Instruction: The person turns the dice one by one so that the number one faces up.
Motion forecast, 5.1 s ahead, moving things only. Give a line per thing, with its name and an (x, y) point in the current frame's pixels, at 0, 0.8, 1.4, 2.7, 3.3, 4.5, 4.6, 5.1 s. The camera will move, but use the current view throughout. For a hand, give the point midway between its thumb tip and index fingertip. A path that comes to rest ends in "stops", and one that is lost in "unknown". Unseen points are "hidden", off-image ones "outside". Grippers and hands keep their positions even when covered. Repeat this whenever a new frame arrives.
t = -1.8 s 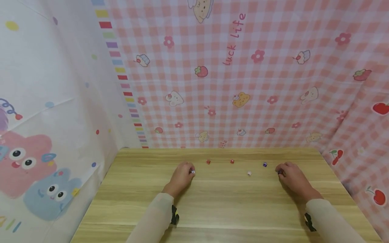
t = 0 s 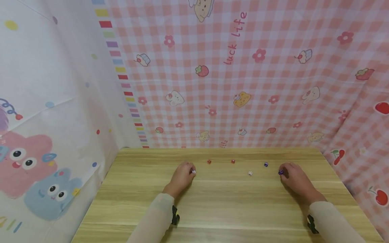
blue die: (281, 172) (282, 172) (281, 173) (279, 174) (265, 176) (228, 181) (226, 182) (223, 183)
right hand: (275, 171) (275, 172) (274, 172) (272, 173) (259, 174) (224, 181) (222, 181) (219, 182)

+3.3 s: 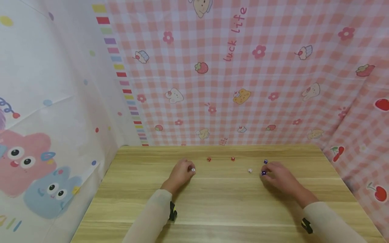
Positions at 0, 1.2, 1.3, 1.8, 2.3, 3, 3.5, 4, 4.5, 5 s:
blue die: (264, 173) (227, 179) (226, 179) (222, 181) stops
right hand: (258, 172) (224, 178) (222, 179) (219, 180) (219, 180) (221, 176) (234, 170) (247, 161) (258, 159) (259, 160)

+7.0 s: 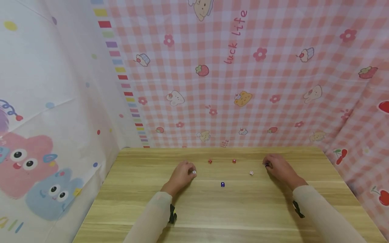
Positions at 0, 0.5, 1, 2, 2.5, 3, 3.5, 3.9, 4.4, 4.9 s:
blue die: (267, 165) (267, 165) (267, 165) (268, 165) (267, 164) (267, 165) (268, 165) (266, 166) (262, 169) (254, 174)
right hand: (261, 164) (261, 164) (262, 164) (261, 164) (261, 164) (261, 164) (262, 164) (260, 166) (256, 168) (249, 172)

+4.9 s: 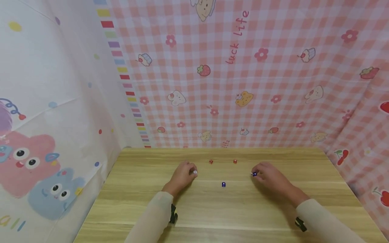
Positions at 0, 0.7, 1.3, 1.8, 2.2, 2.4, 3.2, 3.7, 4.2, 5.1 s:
blue die: (255, 174) (241, 182) (238, 184) stops
right hand: (250, 173) (237, 180) (233, 183) (233, 183) (233, 183) (233, 183) (245, 170) stops

